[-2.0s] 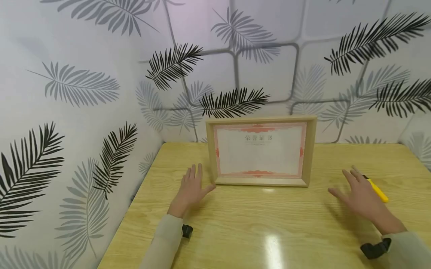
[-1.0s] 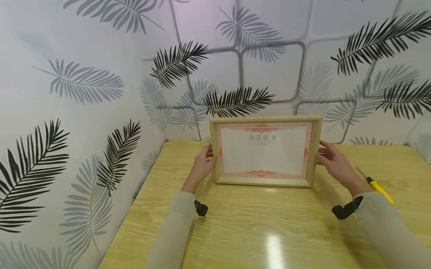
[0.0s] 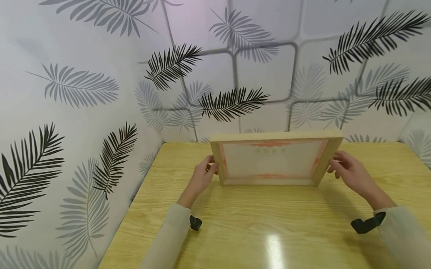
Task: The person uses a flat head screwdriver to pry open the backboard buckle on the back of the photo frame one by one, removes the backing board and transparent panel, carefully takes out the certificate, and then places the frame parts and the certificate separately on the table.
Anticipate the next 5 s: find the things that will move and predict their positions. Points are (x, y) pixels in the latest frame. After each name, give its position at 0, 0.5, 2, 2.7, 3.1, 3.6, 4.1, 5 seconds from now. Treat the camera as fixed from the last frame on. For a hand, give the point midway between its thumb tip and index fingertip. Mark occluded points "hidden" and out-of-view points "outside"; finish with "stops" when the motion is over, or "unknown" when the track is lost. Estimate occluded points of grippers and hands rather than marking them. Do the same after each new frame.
wooden photo frame: (272, 159) (275, 164) (277, 191) (277, 191) (277, 191) (277, 191) (278, 191) (299, 190)
yellow-handled flat head screwdriver: (371, 184) (371, 184) (371, 184) (371, 184) (371, 184) (368, 181) (367, 179) (296, 172)
left hand: (220, 157) (221, 161) (229, 181) (229, 183) (228, 182) (229, 180) (229, 183) (249, 182)
right hand: (320, 156) (325, 163) (318, 188) (318, 190) (317, 190) (353, 178) (360, 179) (295, 165)

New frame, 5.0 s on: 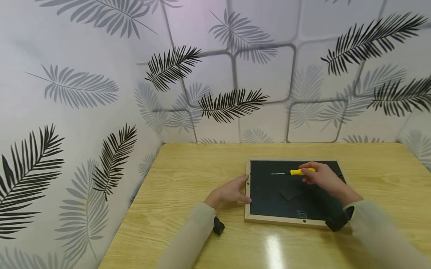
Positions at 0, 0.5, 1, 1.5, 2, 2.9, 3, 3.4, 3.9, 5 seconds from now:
wooden photo frame: (298, 191) (312, 190) (314, 190) (314, 190) (314, 191) (315, 189) (315, 189) (318, 183) stops
yellow-handled flat head screwdriver: (296, 172) (285, 172) (286, 172) (285, 171) (285, 172) (281, 168) (282, 168) (286, 166) (280, 165) (276, 169)
left hand: (249, 183) (258, 183) (259, 186) stops
right hand: (294, 166) (285, 165) (287, 165) (287, 165) (286, 165) (282, 159) (283, 159) (288, 155) (279, 158) (275, 163)

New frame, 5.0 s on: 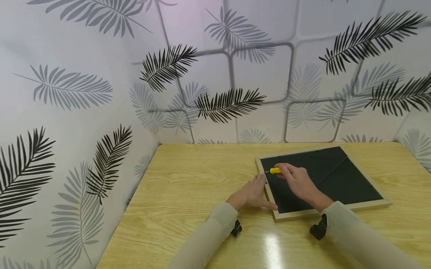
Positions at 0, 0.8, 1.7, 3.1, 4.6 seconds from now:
yellow-handled flat head screwdriver: (274, 170) (303, 184) (302, 185) (300, 181) (290, 193)
right hand: (273, 163) (307, 169) (302, 174) (300, 168) (287, 186)

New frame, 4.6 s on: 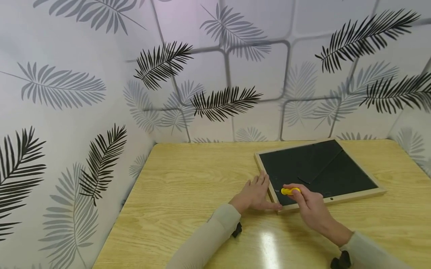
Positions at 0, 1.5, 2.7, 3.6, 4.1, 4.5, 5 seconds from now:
yellow-handled flat head screwdriver: (286, 191) (287, 179) (280, 178) (282, 175) (280, 176) (280, 175) (276, 175)
right hand: (284, 184) (288, 162) (278, 163) (281, 161) (277, 161) (277, 160) (272, 161)

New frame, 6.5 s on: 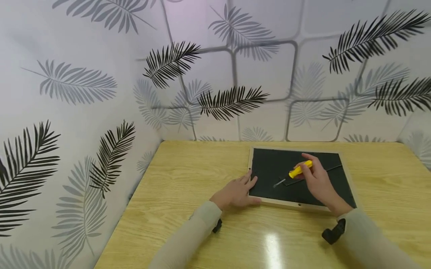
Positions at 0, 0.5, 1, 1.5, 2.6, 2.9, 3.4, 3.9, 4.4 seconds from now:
wooden photo frame: (299, 176) (276, 176) (267, 176) (268, 175) stops
yellow-handled flat head screwdriver: (294, 173) (318, 177) (303, 178) (298, 179) (297, 178) (297, 179) (301, 186) (302, 188) (302, 190)
left hand: (257, 184) (237, 179) (230, 179) (234, 180) stops
right hand: (295, 157) (315, 160) (298, 161) (293, 162) (290, 159) (290, 159) (298, 167) (299, 167) (301, 170)

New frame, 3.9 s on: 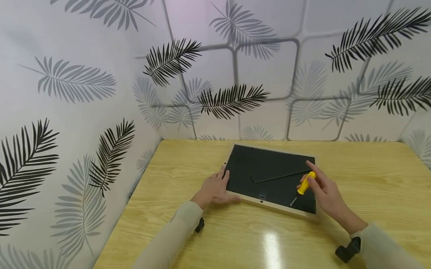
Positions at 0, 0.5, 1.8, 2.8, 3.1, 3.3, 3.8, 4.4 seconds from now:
wooden photo frame: (271, 176) (271, 177) (267, 182) (281, 185) (279, 184) (286, 182) (292, 179) (309, 202)
yellow-handled flat head screwdriver: (303, 188) (303, 190) (321, 172) (306, 187) (296, 187) (294, 187) stops
left hand: (235, 179) (235, 179) (248, 184) (257, 200) (259, 209) (259, 206) (261, 197) (256, 200)
right hand: (300, 167) (302, 169) (323, 154) (305, 166) (294, 167) (291, 168) stops

